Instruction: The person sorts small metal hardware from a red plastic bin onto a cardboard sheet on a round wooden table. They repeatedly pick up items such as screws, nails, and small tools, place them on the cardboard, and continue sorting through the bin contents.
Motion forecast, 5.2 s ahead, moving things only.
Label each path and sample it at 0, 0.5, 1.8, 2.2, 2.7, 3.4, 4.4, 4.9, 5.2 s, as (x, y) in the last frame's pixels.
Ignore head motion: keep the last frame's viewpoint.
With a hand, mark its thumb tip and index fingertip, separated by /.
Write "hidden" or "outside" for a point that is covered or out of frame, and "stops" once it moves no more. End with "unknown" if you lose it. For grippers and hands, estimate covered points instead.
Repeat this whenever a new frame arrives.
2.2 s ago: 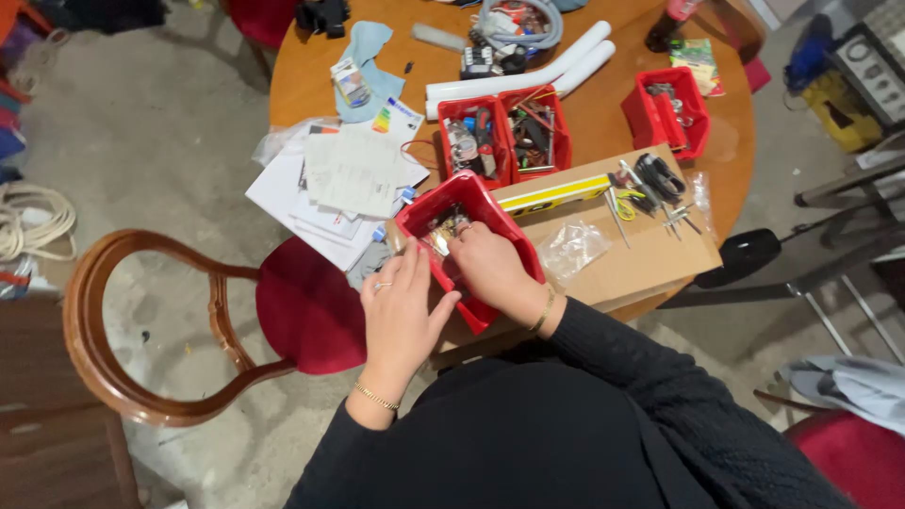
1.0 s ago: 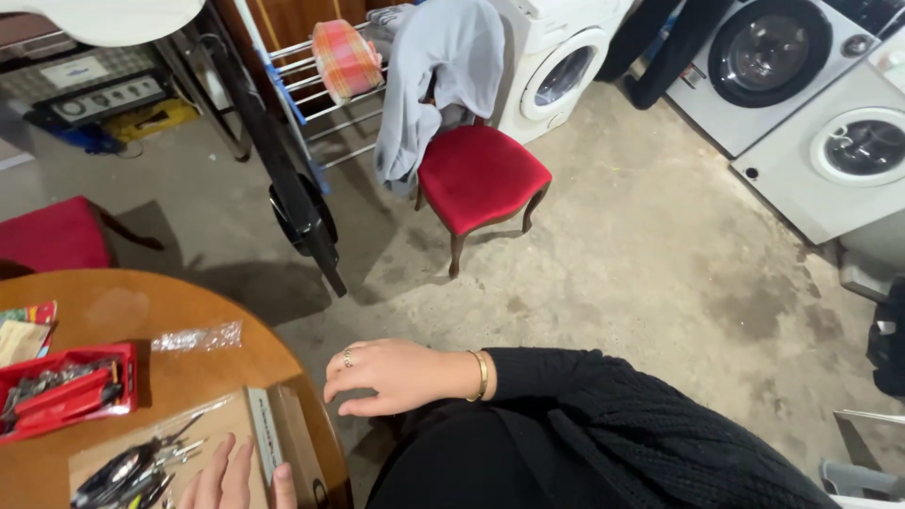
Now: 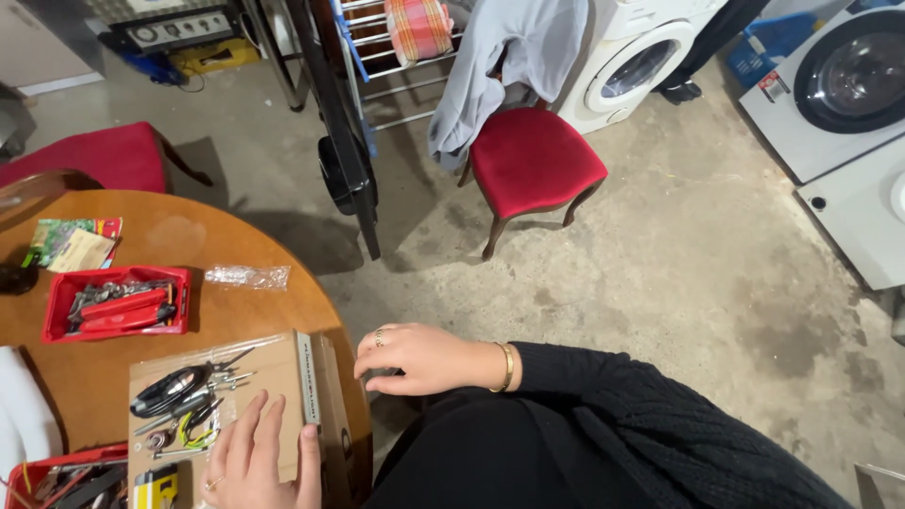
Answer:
small silver metal piece: hidden hidden hidden hidden outside (193, 431) (149, 390) outside outside
left hand: (305, 426)/(280, 400) (251, 505)/(223, 485) outside outside outside outside outside unknown
right hand: (369, 388)/(358, 379) (305, 442)/(296, 436) outside outside outside (205, 434)/(196, 427) (158, 388)/(144, 396) outside outside

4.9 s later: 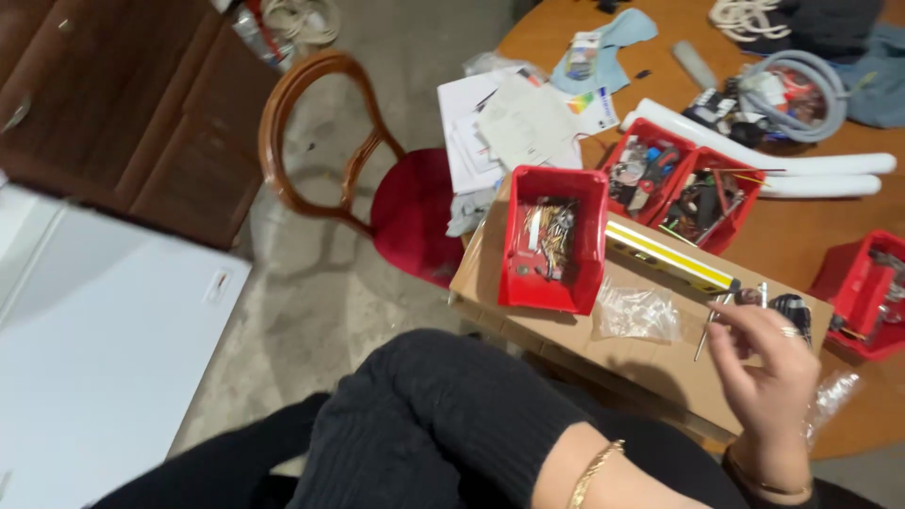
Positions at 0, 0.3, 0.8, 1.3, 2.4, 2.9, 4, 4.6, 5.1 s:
small silver metal piece: (711, 311) (640, 297) hidden hidden hidden hidden hidden hidden hidden
small silver metal fitting: hidden hidden hidden hidden (543, 266) (654, 324) (832, 351) (817, 354) (815, 355)
right hand: (713, 323)/(712, 313) (641, 309)/(643, 297) (542, 282)/(547, 269) (548, 252)/(550, 253) (544, 272)/(551, 272) (653, 327)/(658, 328) (836, 350)/(839, 353) (824, 351)/(827, 354) (826, 354)/(828, 356)

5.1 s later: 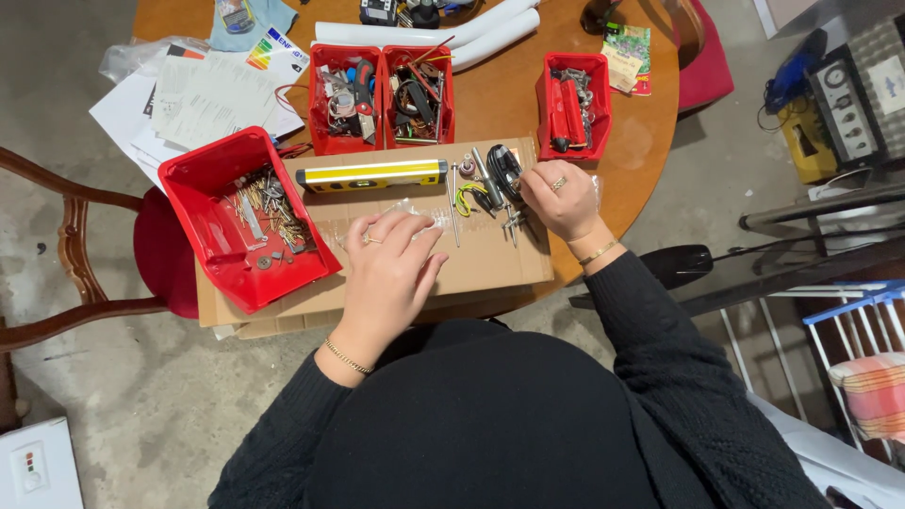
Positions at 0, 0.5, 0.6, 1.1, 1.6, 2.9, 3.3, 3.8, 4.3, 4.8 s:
left hand: (445, 252)/(440, 232) (455, 250)/(449, 231) (455, 251)/(448, 232) (457, 255)/(451, 238) (456, 257)/(450, 239) (250, 289)/(234, 267) (223, 294)/(190, 254) (209, 293)/(193, 252) (210, 274)/(189, 232) (359, 262)/(364, 239)
right hand: (524, 174)/(527, 175) (517, 179)/(520, 178) (518, 184)/(520, 183) (525, 180)/(523, 182) (535, 174)/(534, 167) (324, 270)/(313, 266) (275, 247)/(272, 241) (273, 239)/(274, 236) (321, 264)/(319, 261) (390, 263)/(391, 260)

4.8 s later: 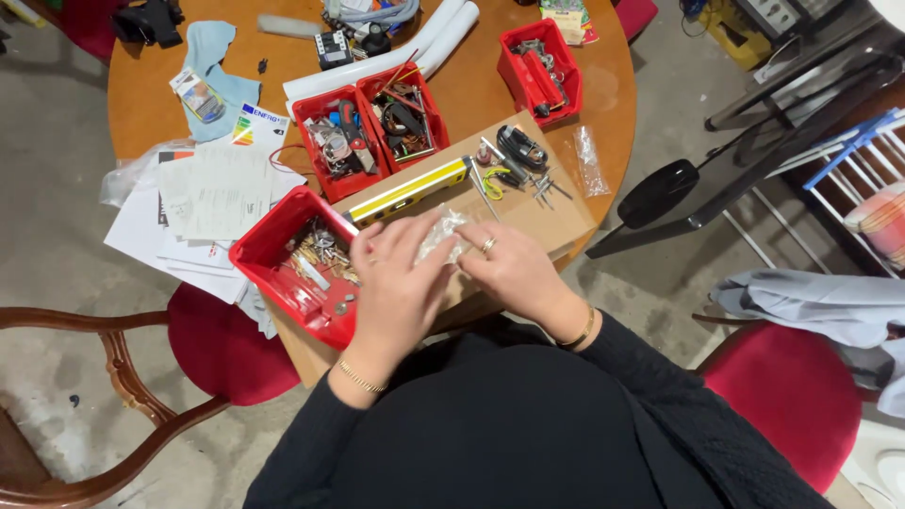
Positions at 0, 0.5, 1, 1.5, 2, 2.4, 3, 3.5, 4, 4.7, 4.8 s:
left hand: (455, 263)/(453, 240) (529, 225)/(535, 214) (551, 216)/(561, 211) (516, 229)/(525, 230) (502, 247)/(510, 250) (517, 248)/(524, 241) (514, 239)/(514, 199) (520, 231)/(513, 199) (503, 251)/(495, 224) (362, 334)/(346, 315) (339, 342)/(315, 320)
right hand: (464, 261)/(463, 259) (500, 241)/(505, 244) (510, 248)/(520, 245) (493, 269)/(501, 270) (481, 278)/(491, 280) (485, 270)/(491, 267) (579, 196)/(580, 196) (561, 159)/(568, 164) (559, 159)/(556, 154) (388, 295)/(380, 293) (366, 308)/(360, 305)

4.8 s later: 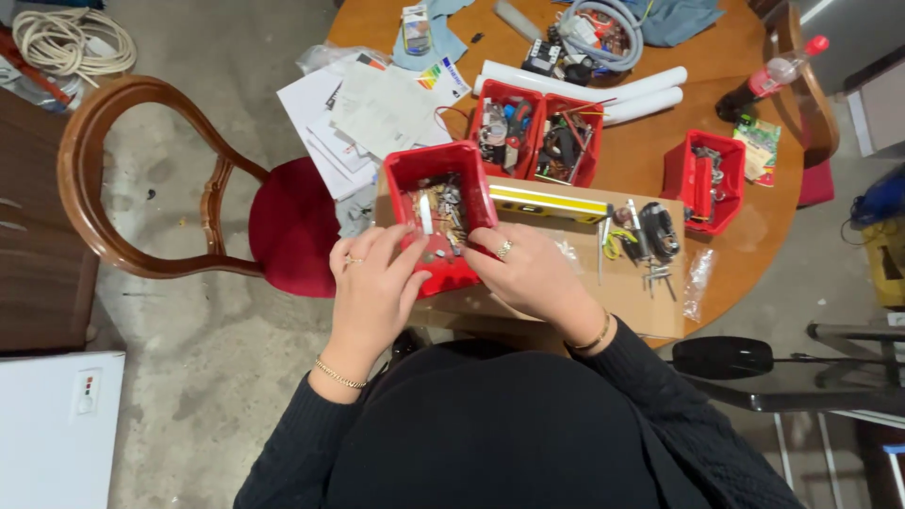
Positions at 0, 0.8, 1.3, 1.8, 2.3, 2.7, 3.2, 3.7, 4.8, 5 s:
short black screwdriver bit: hidden hidden hidden hidden (528, 257) (656, 273) (664, 250) hidden hidden hidden
left hand: (430, 272)/(427, 241) (412, 277)/(402, 201) (414, 279)/(403, 206) (412, 279)/(404, 205) (425, 259)/(410, 208) (505, 244)/(501, 218) (550, 251)/(543, 228) (530, 264)/(518, 242) (419, 260)/(408, 206) (419, 261)/(408, 206)
right hand: (474, 259)/(468, 254) (441, 225)/(441, 221) (435, 216)/(443, 214) (435, 221)/(442, 224) (531, 272)/(535, 270) (651, 286)/(658, 290) (665, 255)/(669, 255) (627, 240)/(631, 243) (446, 225)/(440, 212) (445, 203)/(444, 198)

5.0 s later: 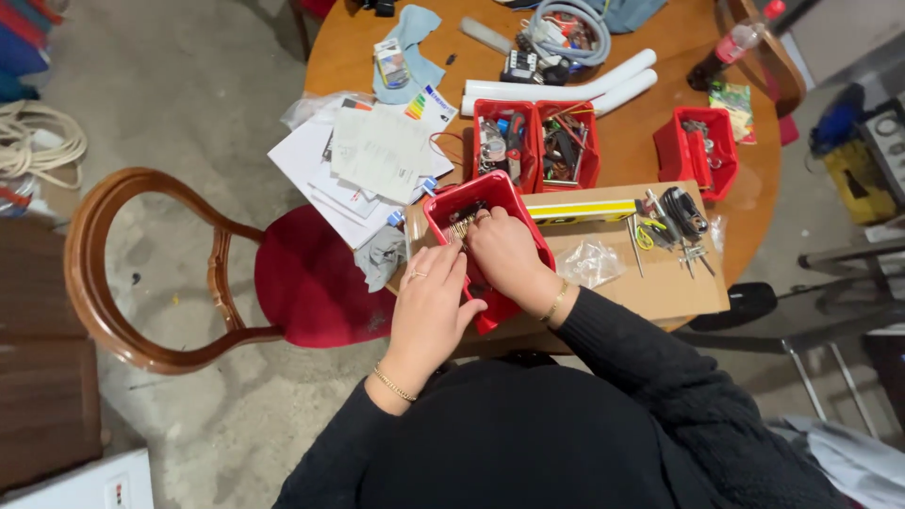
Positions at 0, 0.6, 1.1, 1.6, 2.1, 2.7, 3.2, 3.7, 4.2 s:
short silver screwdriver bit: hidden hidden (552, 259) (738, 262) (724, 251) (711, 248) hidden hidden hidden
left hand: (484, 306)/(462, 254) (483, 302)/(461, 250) (505, 292)/(494, 242) (614, 284)/(607, 243) (670, 280)/(659, 246) (674, 293)/(660, 260) (613, 310)/(596, 280) (507, 314)/(489, 286) (482, 301)/(463, 255)
right hand: (482, 237)/(480, 232) (480, 237)/(480, 237) (556, 261)/(566, 242) (735, 263)/(760, 258) (724, 254)/(734, 245) (720, 252)/(725, 235) (705, 252)/(716, 245) (525, 286)/(517, 274) (484, 249)/(481, 240)

